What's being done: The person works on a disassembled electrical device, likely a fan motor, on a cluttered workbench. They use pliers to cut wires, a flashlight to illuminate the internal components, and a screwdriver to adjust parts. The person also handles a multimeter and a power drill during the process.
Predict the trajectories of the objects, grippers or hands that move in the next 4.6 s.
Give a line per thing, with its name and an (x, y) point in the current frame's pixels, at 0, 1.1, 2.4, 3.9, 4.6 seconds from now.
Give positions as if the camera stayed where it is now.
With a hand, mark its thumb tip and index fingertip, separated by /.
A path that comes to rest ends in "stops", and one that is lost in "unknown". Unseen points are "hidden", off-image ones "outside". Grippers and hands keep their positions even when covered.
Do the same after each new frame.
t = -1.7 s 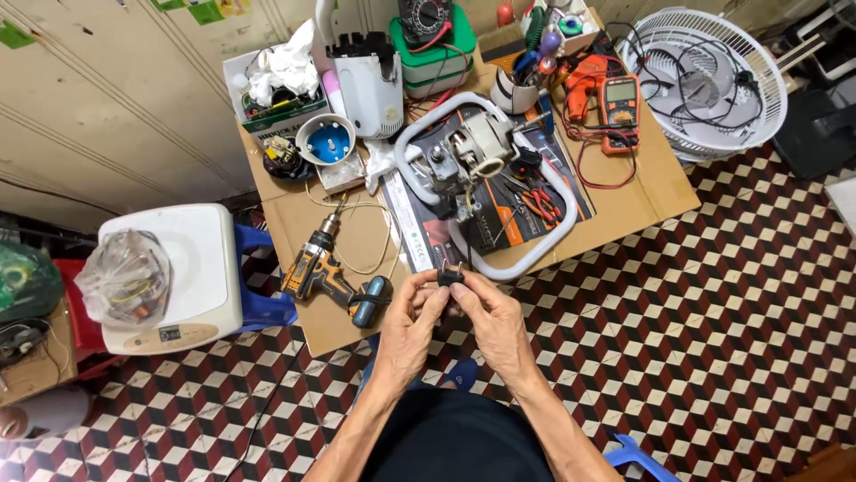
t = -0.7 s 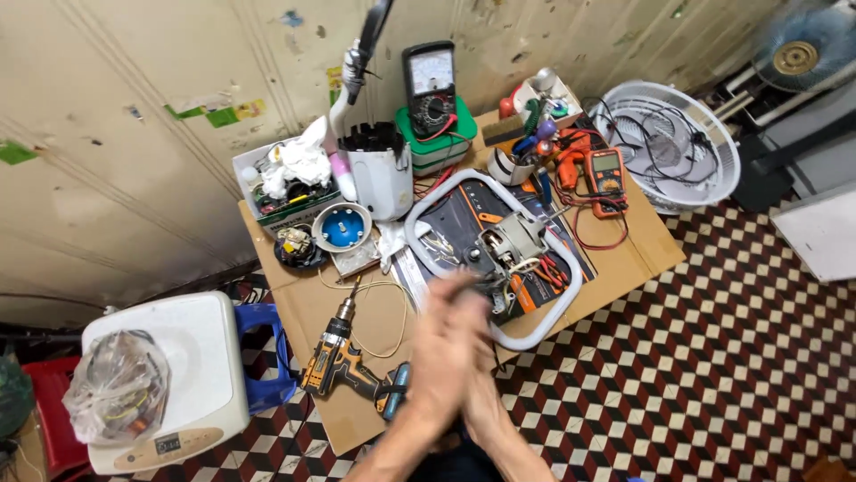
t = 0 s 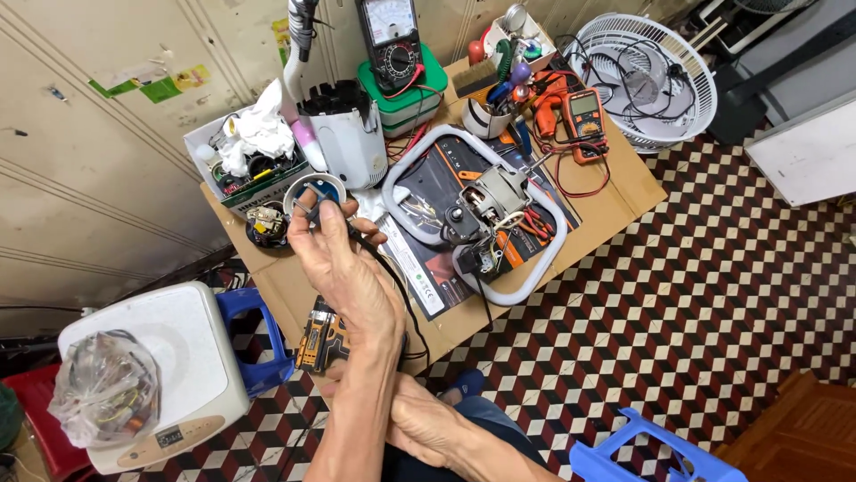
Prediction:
black power cord with plug: (350, 236) hidden (468, 338) hidden hidden
black wired fan capacitor: (467, 261) (491, 266) (462, 259) (461, 280) (462, 281)
grey wired fan speed switch: (487, 261) (507, 265) (525, 274) (546, 267) (511, 267)
left hand: (322, 210)/(311, 195) (491, 288)/(463, 263) (427, 250)/(443, 285) (452, 304)/(446, 273) (456, 311)/(449, 281)
right hand: (365, 387)/(343, 374) (521, 274)/(505, 268) (533, 264)/(516, 271) (550, 259)/(523, 271) (541, 278)/(523, 277)

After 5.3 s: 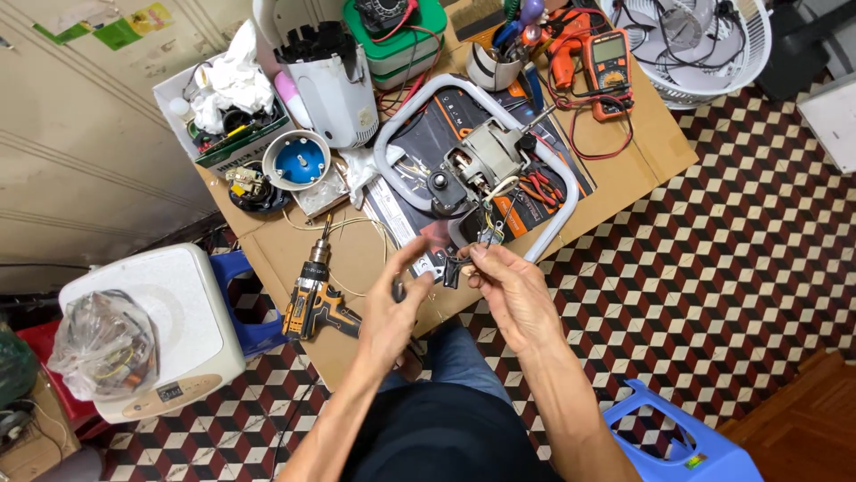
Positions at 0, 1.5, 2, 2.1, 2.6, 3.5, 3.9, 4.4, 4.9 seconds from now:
black wired fan capacitor: (452, 273) (441, 281) (450, 290) (450, 291) hidden hidden hidden (452, 245) (456, 267)
grey wired fan speed switch: (490, 237) (470, 244) (475, 238) (477, 237) (476, 239) (479, 234) (477, 235) (490, 240) (480, 245)
left hand: (428, 278)/(422, 241) (445, 300)/(444, 269) (457, 268)/(460, 266) (458, 268)/(459, 267) (474, 276)/(468, 264) (467, 218)/(476, 218) (463, 220)/(473, 215) (478, 232)/(480, 216) (461, 282)/(465, 266)
right hand: (479, 251)/(468, 252) (485, 245)/(479, 242) (476, 249)/(473, 240) (477, 248)/(476, 238) (490, 245)/(472, 237) (498, 237)/(490, 231) (494, 233)/(486, 226) (502, 230)/(495, 223) (499, 230)/(492, 229)

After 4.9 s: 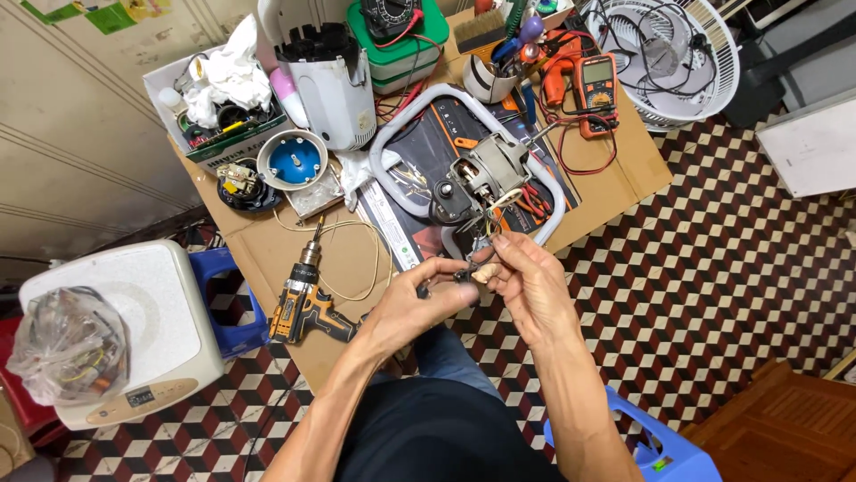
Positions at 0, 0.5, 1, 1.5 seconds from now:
black wired fan capacitor: (461, 274) (428, 263) (425, 247) (452, 246)
left hand: (468, 289)/(468, 274) (440, 281)/(433, 248) (411, 241)/(422, 239) (418, 263)/(414, 256)
right hand: (503, 239)/(495, 238) (494, 268)/(480, 256) (521, 261)/(514, 253) (513, 255)/(497, 249)

